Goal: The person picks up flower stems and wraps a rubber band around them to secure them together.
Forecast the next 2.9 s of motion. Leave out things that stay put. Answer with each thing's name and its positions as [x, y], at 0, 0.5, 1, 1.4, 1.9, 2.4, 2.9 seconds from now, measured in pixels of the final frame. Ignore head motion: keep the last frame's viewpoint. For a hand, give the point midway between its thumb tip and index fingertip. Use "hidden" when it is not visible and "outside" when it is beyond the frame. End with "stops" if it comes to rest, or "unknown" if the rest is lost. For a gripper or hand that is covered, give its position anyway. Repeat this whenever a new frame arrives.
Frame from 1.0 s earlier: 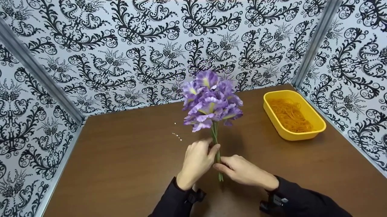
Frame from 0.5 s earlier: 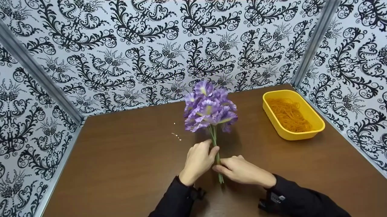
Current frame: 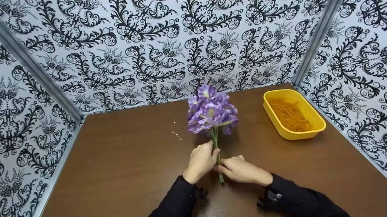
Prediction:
bunch of purple artificial flowers: [213, 122] [214, 125] [212, 129] stops
right hand: [221, 172] [221, 174] [223, 176] [224, 176] stops

